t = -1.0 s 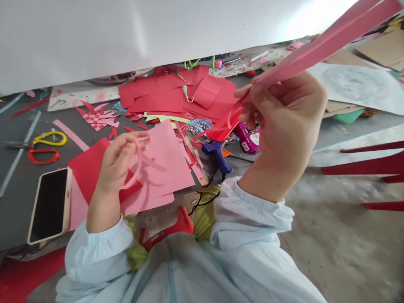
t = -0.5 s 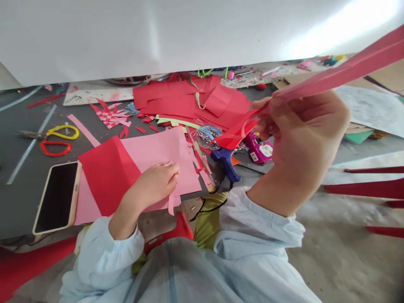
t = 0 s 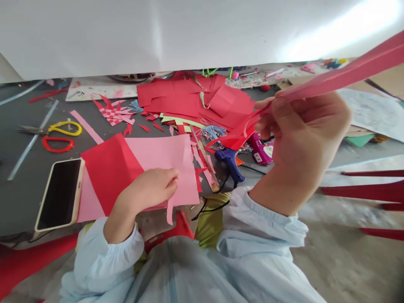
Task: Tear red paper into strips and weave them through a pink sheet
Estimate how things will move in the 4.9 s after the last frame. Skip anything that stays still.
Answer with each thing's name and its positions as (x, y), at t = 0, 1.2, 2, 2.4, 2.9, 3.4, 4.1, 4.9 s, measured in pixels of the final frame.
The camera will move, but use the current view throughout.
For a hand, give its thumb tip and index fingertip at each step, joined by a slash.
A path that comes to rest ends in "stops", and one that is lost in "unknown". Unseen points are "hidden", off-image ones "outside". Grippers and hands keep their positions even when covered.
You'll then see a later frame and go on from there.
bunch of pink paper strips: (335, 77) (172, 150) stops
single pink paper strip: (171, 202) (146, 205) (138, 203) (140, 210) (137, 197) (149, 202) (156, 203) (135, 167)
folded red paper sheet: (111, 169) (111, 169) (108, 171) (108, 172) (113, 173) (117, 171) (123, 169) (107, 176)
large pink paper sheet: (155, 160) (160, 178) stops
left hand: (176, 180)/(172, 187) (143, 183)/(142, 193) (129, 183)/(134, 188) (125, 187)/(132, 186) (116, 182)/(123, 181) (133, 182)/(139, 183) (146, 181)/(152, 182) (122, 165)/(126, 169)
right hand: (274, 101)/(277, 102) (177, 151)/(171, 142) (151, 167)/(143, 158) (137, 174)/(133, 158) (136, 171)/(132, 160) (140, 166)/(141, 154) (149, 166)/(148, 158) (138, 173)/(142, 172)

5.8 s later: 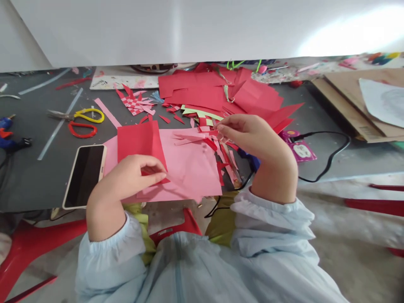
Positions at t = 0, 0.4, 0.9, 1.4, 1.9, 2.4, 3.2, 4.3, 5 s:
single pink paper strip: (180, 182) (180, 172) (179, 168) (171, 146) (174, 143) (182, 175) (181, 149) (196, 156) (189, 148)
red paper strip: hidden (210, 142) (209, 131) (228, 101) (211, 127) (227, 125) (231, 150) (206, 142) (189, 154)
left hand: (167, 172)/(163, 176) (165, 166)/(162, 169) (164, 163)/(161, 166) (154, 147)/(152, 148) (153, 146)/(151, 145) (167, 167)/(165, 168) (160, 146)/(158, 145) (192, 155)/(188, 155) (185, 150)/(183, 148)
right hand: (215, 130)/(216, 135) (216, 139)/(219, 144) (218, 139)/(216, 141) (235, 118)/(229, 113) (224, 130)/(219, 130) (243, 126)/(238, 126) (240, 141)/(236, 144) (197, 148)/(197, 150) (195, 141)/(188, 146)

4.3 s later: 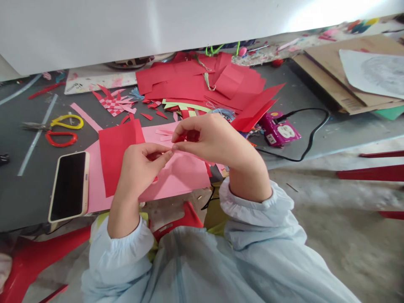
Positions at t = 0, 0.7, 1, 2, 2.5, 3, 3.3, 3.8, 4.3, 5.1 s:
single pink paper strip: (177, 153) (170, 145) (176, 148) (173, 148) (170, 146) (171, 143) (171, 143) (179, 142) (189, 140) (189, 142)
red paper strip: (184, 138) (170, 152) (171, 153) (167, 154) (166, 154) (164, 160) (164, 160) (169, 157) (178, 153) (177, 155)
left hand: (173, 153)/(170, 153) (166, 149)/(165, 146) (168, 150)/(168, 146) (165, 147)/(164, 146) (164, 141)/(162, 141) (172, 149)/(166, 151) (174, 150)/(166, 152) (176, 151)/(170, 157) (177, 168)/(171, 175) (176, 159)/(165, 156)
right hand: (176, 145)/(176, 147) (173, 138)/(168, 144) (179, 139)/(178, 144) (169, 141)/(172, 145) (168, 139)/(169, 141) (168, 139)/(165, 138) (169, 140)/(166, 142) (175, 137)/(177, 141) (183, 134)/(186, 138) (183, 135)/(185, 142)

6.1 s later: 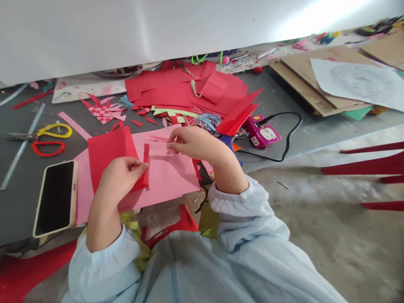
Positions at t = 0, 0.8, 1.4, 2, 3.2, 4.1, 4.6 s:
red paper strip: (146, 165) (151, 172) (151, 172) (152, 173) (151, 172) (153, 177) (152, 176)
red paper strip: hidden (192, 142) (192, 142) (192, 142) (195, 144) (186, 138) (171, 158)
left hand: (147, 165)/(141, 175) (149, 166)/(141, 181) (146, 163)/(140, 172) (145, 166)/(147, 164) (146, 165)/(146, 164) (160, 157)/(160, 157) (155, 148)/(155, 151)
right hand: (170, 145)/(170, 149) (203, 120)/(202, 129) (192, 128)/(190, 132) (196, 130)/(191, 132) (197, 143)/(199, 143) (188, 145)/(197, 146) (171, 163)/(178, 161)

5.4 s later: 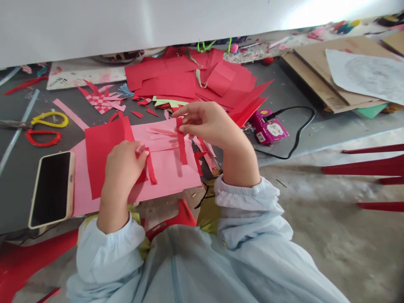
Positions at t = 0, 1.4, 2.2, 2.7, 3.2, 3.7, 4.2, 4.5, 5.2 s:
single pink paper strip: (163, 149) (161, 157) (164, 155) (169, 151) (169, 153) (172, 153) (166, 147) (164, 147) (168, 145)
red paper strip: (151, 167) (151, 170) (159, 172) (158, 172) (158, 171) (161, 172) (159, 167) stops
red paper strip: (182, 141) (182, 140) (176, 156) (190, 140) (200, 125) (172, 142) (164, 157) (165, 151) (163, 157)
left hand: (142, 151)/(143, 149) (141, 155)/(145, 155) (151, 157)/(154, 157) (148, 157)/(150, 156) (148, 157)/(150, 157) (153, 156)/(156, 155) (152, 151)/(154, 149) stops
right hand: (177, 133)/(169, 123) (187, 132)/(184, 135) (176, 143)/(170, 145) (199, 129)/(196, 129) (210, 123)/(211, 122) (180, 140)/(173, 143) (167, 143)/(161, 146) (164, 143)/(160, 138) (165, 138)/(164, 140)

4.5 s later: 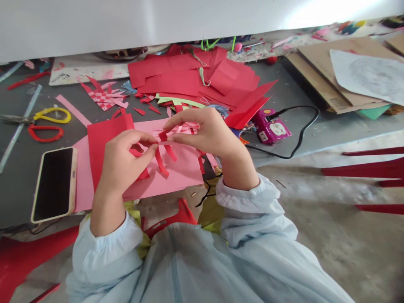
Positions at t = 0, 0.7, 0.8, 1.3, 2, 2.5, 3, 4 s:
single pink paper strip: (167, 143) (172, 142) (172, 142) (168, 142) (167, 141) (167, 149) (181, 147) (201, 158)
folded red paper sheet: (102, 143) (102, 143) (102, 143) (102, 143) (102, 143) (102, 143) (102, 143) (107, 165)
red paper strip: (160, 162) (161, 163) (161, 163) (162, 162) (161, 160) (156, 168) (168, 163) (187, 168)
red paper strip: (169, 147) (166, 154) (166, 154) (168, 157) (165, 158) (161, 168) (173, 163) (194, 173)
left hand: (153, 146)/(155, 144) (153, 146)/(155, 145) (154, 146)/(156, 144) (154, 146)/(157, 144) (155, 146)/(157, 143) (166, 151)/(160, 157) (150, 158)/(147, 147) (99, 175)/(100, 158)
right hand: (167, 140)/(164, 135) (169, 135)/(168, 136) (168, 135)/(168, 140) (163, 137)/(164, 143) (164, 143)/(164, 147) (162, 148)/(165, 152) (173, 146)/(174, 149) (193, 155)/(196, 158)

